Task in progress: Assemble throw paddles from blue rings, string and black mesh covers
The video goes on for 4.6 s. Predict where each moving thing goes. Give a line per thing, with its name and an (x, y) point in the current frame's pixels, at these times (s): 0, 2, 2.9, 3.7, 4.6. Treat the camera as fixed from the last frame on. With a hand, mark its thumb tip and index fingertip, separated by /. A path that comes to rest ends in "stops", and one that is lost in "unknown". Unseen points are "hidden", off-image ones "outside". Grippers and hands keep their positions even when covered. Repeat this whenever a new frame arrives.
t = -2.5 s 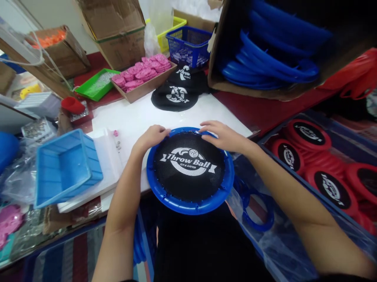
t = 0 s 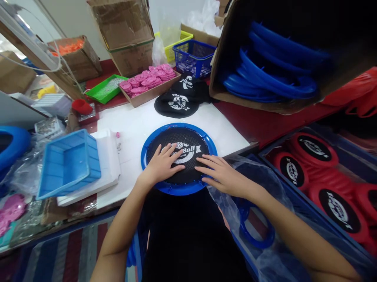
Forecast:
blue ring with black mesh cover: (179, 158) (178, 156) (173, 162) (172, 184) (164, 184)
smooth blue cover ring: hidden (207, 120) (173, 161) (166, 172) (164, 184)
left hand: (183, 165)/(183, 149) (182, 188)/(178, 181) (173, 191)/(172, 176) (182, 202)/(174, 174) (200, 223)/(185, 188)
right hand: (203, 179)/(193, 170) (253, 165)/(248, 158) (193, 190)/(181, 175) (209, 178)/(179, 163) (194, 223)/(182, 203)

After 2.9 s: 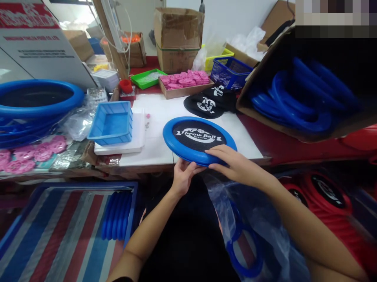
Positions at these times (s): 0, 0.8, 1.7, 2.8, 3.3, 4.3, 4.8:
blue ring with black mesh cover: (199, 141) (206, 144) (197, 146) (198, 145) (201, 154) (199, 159) (200, 159)
smooth blue cover ring: (199, 140) (207, 133) (197, 146) (198, 146) (201, 155) (199, 158) (200, 158)
left hand: (195, 161)/(192, 155) (214, 154)/(204, 143) (222, 176)/(211, 156) (204, 165)/(204, 163) (198, 175)/(192, 183) (190, 184)/(183, 183) (191, 185)/(183, 184)
right hand: (210, 167)/(202, 154) (241, 141)/(221, 127) (219, 171)/(214, 155) (213, 173)/(200, 162) (208, 197)/(195, 191) (222, 182)/(219, 180) (226, 179)/(222, 175)

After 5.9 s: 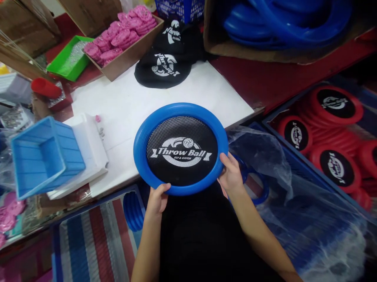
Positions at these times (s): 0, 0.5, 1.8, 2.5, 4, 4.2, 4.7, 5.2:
blue ring with black mesh cover: (181, 150) (179, 152) (187, 195) (184, 198) (195, 196) (197, 198) (194, 193) (188, 189)
smooth blue cover ring: (181, 149) (179, 151) (187, 195) (184, 198) (195, 195) (197, 198) (194, 193) (188, 189)
left hand: (170, 183)/(162, 171) (170, 184)/(162, 170) (162, 215)/(159, 192) (159, 207)/(158, 195) (168, 215)/(171, 187) (195, 224)/(189, 194) (187, 216)/(186, 189) (189, 201)/(185, 184)
right hand: (220, 153)/(216, 151) (217, 154)/(214, 150) (230, 210)/(213, 182) (203, 224)/(189, 200) (220, 204)/(213, 185) (212, 212)/(203, 193) (205, 214)/(198, 194) (194, 199)/(190, 184)

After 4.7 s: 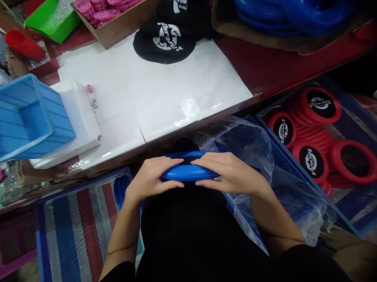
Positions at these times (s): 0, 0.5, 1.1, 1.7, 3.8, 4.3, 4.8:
blue ring with black mesh cover: (190, 166) (184, 163) (189, 172) (187, 169) hidden (27, 281) (50, 245)
smooth blue cover ring: (190, 166) (184, 163) (189, 172) (187, 169) hidden (26, 268) (50, 243)
left hand: (181, 187)/(182, 162) (184, 174)/(181, 158) (180, 197)/(177, 170) (188, 197)/(184, 169) unknown
right hand: (199, 184)/(193, 166) (189, 172)/(186, 160) (207, 186)/(196, 167) (194, 189)/(185, 169) unknown

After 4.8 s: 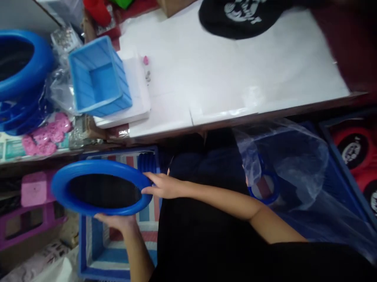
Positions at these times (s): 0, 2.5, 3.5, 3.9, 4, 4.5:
blue ring with pegs: hidden hidden hidden (296, 124) (258, 118) (233, 71)
right hand: (139, 194)/(138, 179) (260, 149)/(263, 150) unknown

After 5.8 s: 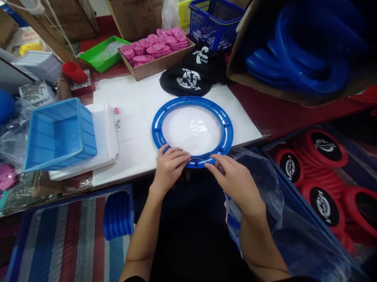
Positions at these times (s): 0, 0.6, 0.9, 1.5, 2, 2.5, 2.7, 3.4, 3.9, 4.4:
blue ring with pegs: (192, 132) (194, 132) (193, 130) (195, 128) (196, 128) (192, 136) (190, 137) (182, 139) stops
left hand: (190, 157)/(193, 158) (199, 164)/(201, 163) (202, 159)/(204, 162) (205, 157)/(206, 160) (207, 158)/(208, 159) (199, 166)/(202, 169) (196, 166)/(199, 170) (189, 170)/(197, 169) (188, 169)/(197, 167) (191, 169)/(201, 165)
right hand: (206, 164)/(207, 162) (205, 159)/(204, 164) (208, 156)/(208, 160) (213, 157)/(211, 156) (217, 158)/(214, 159) (218, 162)/(219, 164) (215, 163)/(212, 160) (207, 165)/(207, 163) (205, 161)/(209, 166) (204, 163)/(208, 169)

